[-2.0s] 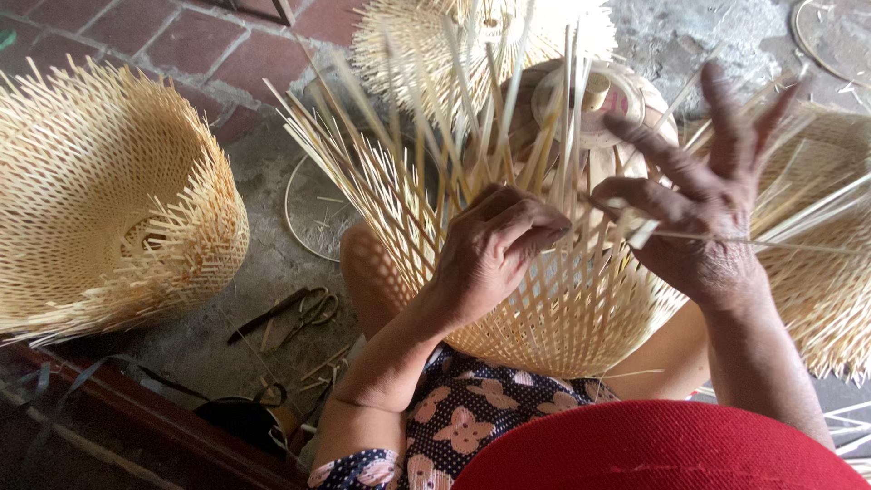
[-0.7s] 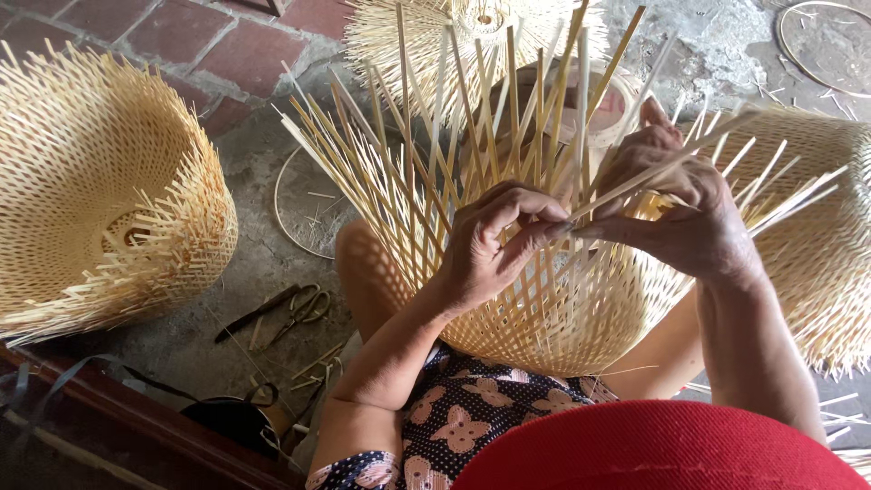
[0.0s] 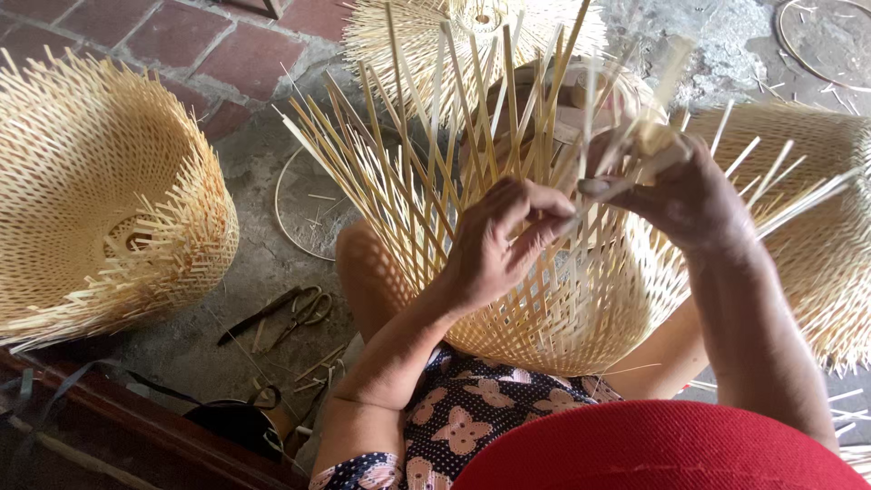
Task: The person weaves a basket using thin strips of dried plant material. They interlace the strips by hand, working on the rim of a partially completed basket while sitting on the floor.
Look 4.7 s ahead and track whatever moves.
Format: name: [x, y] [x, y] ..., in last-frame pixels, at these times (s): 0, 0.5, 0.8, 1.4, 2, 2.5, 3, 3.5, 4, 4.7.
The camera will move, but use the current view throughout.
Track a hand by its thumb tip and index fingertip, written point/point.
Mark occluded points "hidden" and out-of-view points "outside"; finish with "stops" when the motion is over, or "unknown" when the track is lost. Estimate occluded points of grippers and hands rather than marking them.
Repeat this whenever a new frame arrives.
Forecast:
left hand: [568, 218]/[566, 212] [510, 204]/[514, 174] [520, 201]/[507, 152] [514, 214]/[514, 174] [515, 219]/[508, 208] [521, 223]/[513, 215] [538, 231]/[523, 203] [547, 225]/[537, 217] [542, 216]/[533, 211] [539, 239]/[539, 233]
right hand: [598, 194]/[597, 166] [586, 165]/[591, 154] [590, 169]/[595, 166] [598, 170]/[603, 164] [598, 165]/[606, 166] [597, 166]/[606, 165] [589, 172]/[598, 174] [587, 175]/[595, 175] [594, 164]/[593, 170] [548, 199]/[535, 114]

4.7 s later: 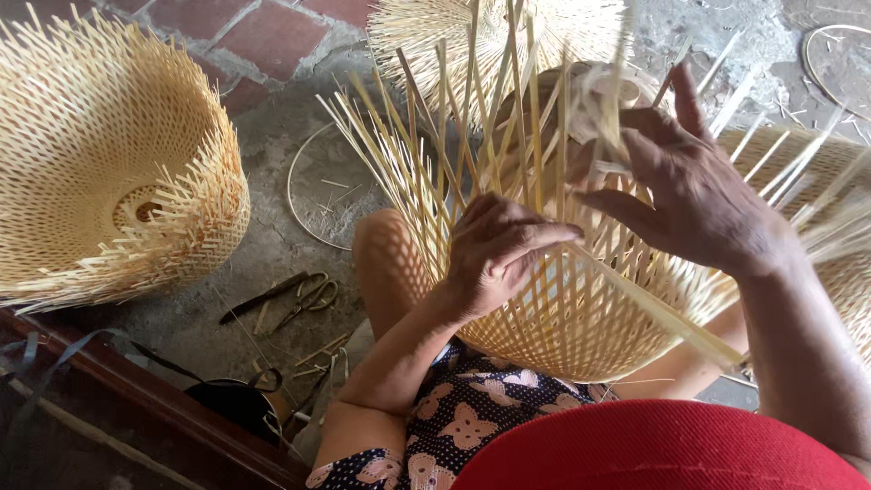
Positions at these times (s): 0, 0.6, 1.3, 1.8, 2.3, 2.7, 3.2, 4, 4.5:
partially woven bamboo basket with long loose strips: [569, 278] [565, 280] [564, 273] [573, 250] [583, 255] [587, 254] [592, 258] stops
left hand: [564, 241]/[566, 235] [559, 226]/[547, 218] [508, 188]/[511, 173] [579, 217]/[587, 162] [579, 223]/[574, 156] [588, 215]/[595, 199] [580, 238]/[578, 220] [597, 246]/[602, 234] [593, 248]/[599, 221]
right hand: [580, 201]/[576, 113] [581, 195]/[588, 189] [608, 175]/[619, 192] [666, 185]/[668, 188] [665, 199]/[666, 200] [661, 189]/[661, 182] [656, 193]/[659, 186] [646, 201]/[663, 181] [627, 235]/[640, 223]

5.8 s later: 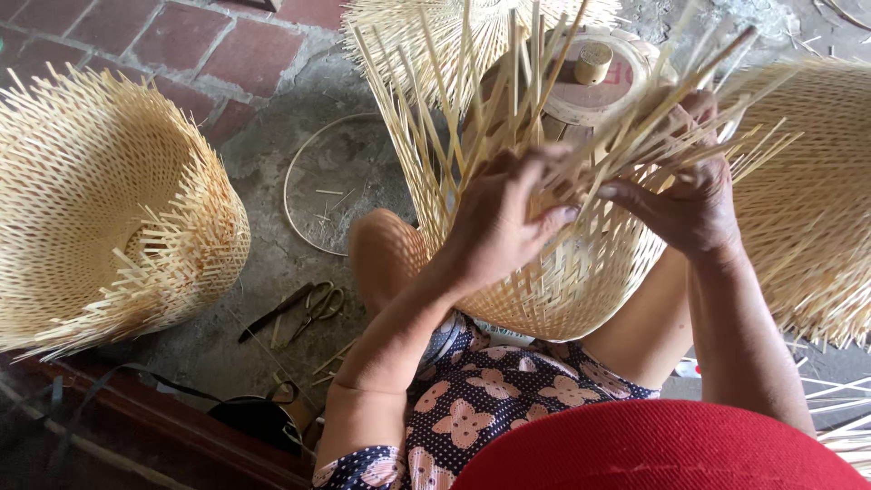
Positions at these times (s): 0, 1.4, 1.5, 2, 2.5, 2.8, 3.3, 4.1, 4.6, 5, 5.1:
partially woven bamboo basket with long loose strips: [544, 242] [547, 240] [545, 244] [550, 226] [537, 227] [543, 227] [547, 236] [548, 240] [536, 243] [544, 260] [551, 260]
left hand: [578, 211]/[567, 161] [551, 199]/[549, 186] [559, 186]/[553, 165] [539, 289]/[510, 231] [552, 314]/[521, 239] [523, 209]/[501, 162] [538, 187]/[530, 159] [564, 221]/[561, 210] [545, 191]/[536, 185] [520, 209]/[514, 194] [509, 188]/[498, 171]
right hand: [597, 194]/[621, 150] [582, 165]/[594, 153] [594, 161]/[610, 154] [592, 143]/[598, 138] [603, 145]/[605, 138] [598, 153]/[599, 143] [603, 151]/[602, 136] [585, 160]/[578, 144] [574, 156]/[584, 147] [550, 180]/[557, 138] [551, 193]/[526, 168]

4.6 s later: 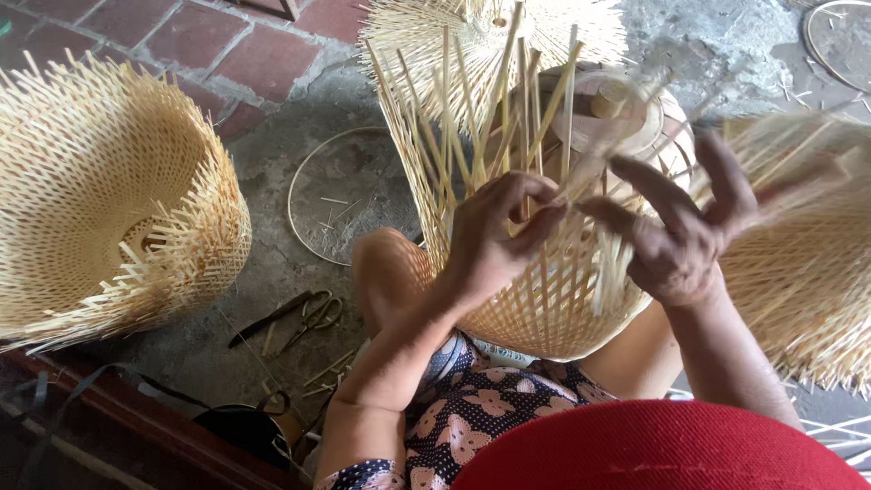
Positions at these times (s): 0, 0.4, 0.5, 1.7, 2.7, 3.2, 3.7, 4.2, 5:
partially woven bamboo basket with long loose strips: [547, 259] [553, 275] [561, 275] [577, 261] [563, 263] [561, 263] [568, 264] [585, 266] [576, 260]
left hand: [559, 209]/[551, 203] [535, 223]/[533, 208] [527, 203]/[520, 186] [585, 234]/[577, 207] [591, 234]/[576, 225] [585, 222]/[573, 198] [559, 207]/[553, 186] [593, 224]/[597, 178] [588, 229]/[599, 155]
right hand: [590, 179]/[601, 171] [562, 200]/[573, 161] [566, 212]/[544, 186] [637, 189]/[652, 182] [639, 192]/[662, 195] [618, 200]/[625, 181] [761, 254]/[759, 249] [735, 197]/[733, 182] [702, 188]/[697, 179]

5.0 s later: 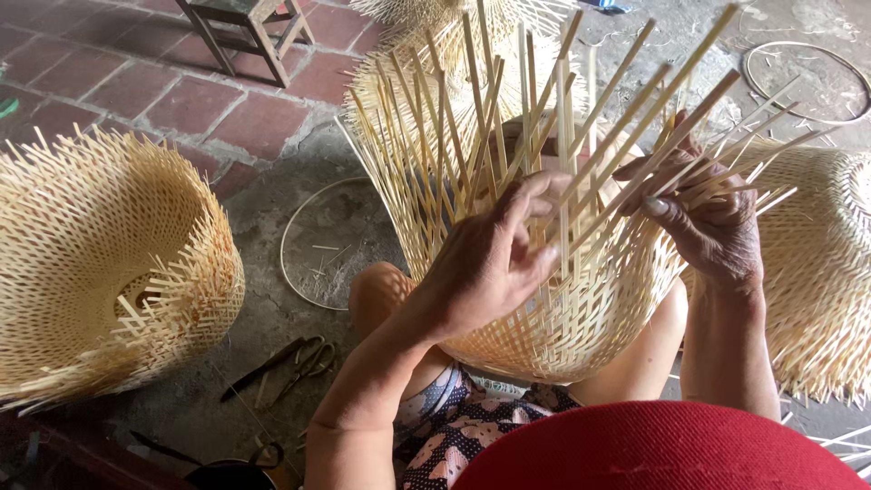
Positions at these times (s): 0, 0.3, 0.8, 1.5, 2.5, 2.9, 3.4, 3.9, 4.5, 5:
partially woven bamboo basket with long loose strips: [547, 279] [555, 281] [548, 281] [546, 283] [538, 278] [534, 274] [530, 265] [539, 265] [552, 265] [552, 265]
left hand: [556, 250]/[555, 184] [559, 261]/[548, 182] [560, 244]/[556, 218] [567, 244]/[564, 231] [562, 240]/[546, 196] [500, 202]/[483, 154] [542, 232]/[530, 181] [563, 246]/[558, 177] [577, 249]/[572, 216] [569, 247]/[574, 244]
right hand: [650, 207]/[645, 198] [643, 205]/[649, 211] [620, 201]/[634, 199] [612, 207]/[609, 174] [583, 197]/[595, 172] [600, 178]/[591, 189] [622, 195]/[630, 192] [609, 192]/[615, 196] [613, 195]/[617, 189] [607, 196]/[609, 177]

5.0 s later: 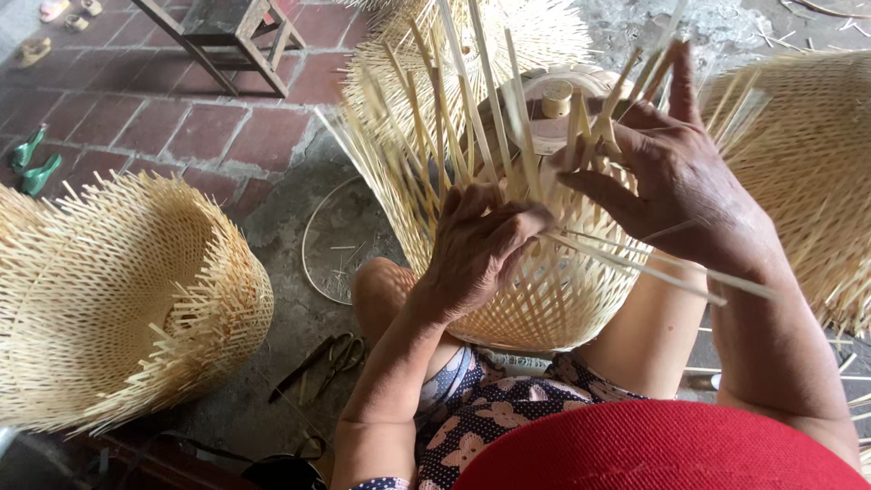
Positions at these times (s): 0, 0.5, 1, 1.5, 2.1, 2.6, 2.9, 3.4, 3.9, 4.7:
partially woven bamboo basket with long loose strips: [528, 253] [528, 253] [528, 254] [530, 257] [517, 261] [519, 262] [516, 265] [519, 258] [511, 256] [501, 263]
left hand: [545, 231]/[546, 229] [548, 225]/[545, 205] [554, 236]/[549, 218] [557, 231]/[575, 228] [554, 217]/[539, 194] [545, 227]/[538, 231] [540, 208]/[520, 190] [535, 220]/[523, 208] [502, 211]/[500, 213] [463, 191]/[453, 181]
right hand: [571, 175]/[571, 155] [570, 167]/[569, 160] [565, 177]/[568, 160] [558, 167]/[557, 156] [564, 195]/[579, 186] [542, 179]/[546, 140] [543, 186]/[558, 169] [533, 183]/[538, 160] [525, 177]/[524, 145] [609, 171]/[605, 168]

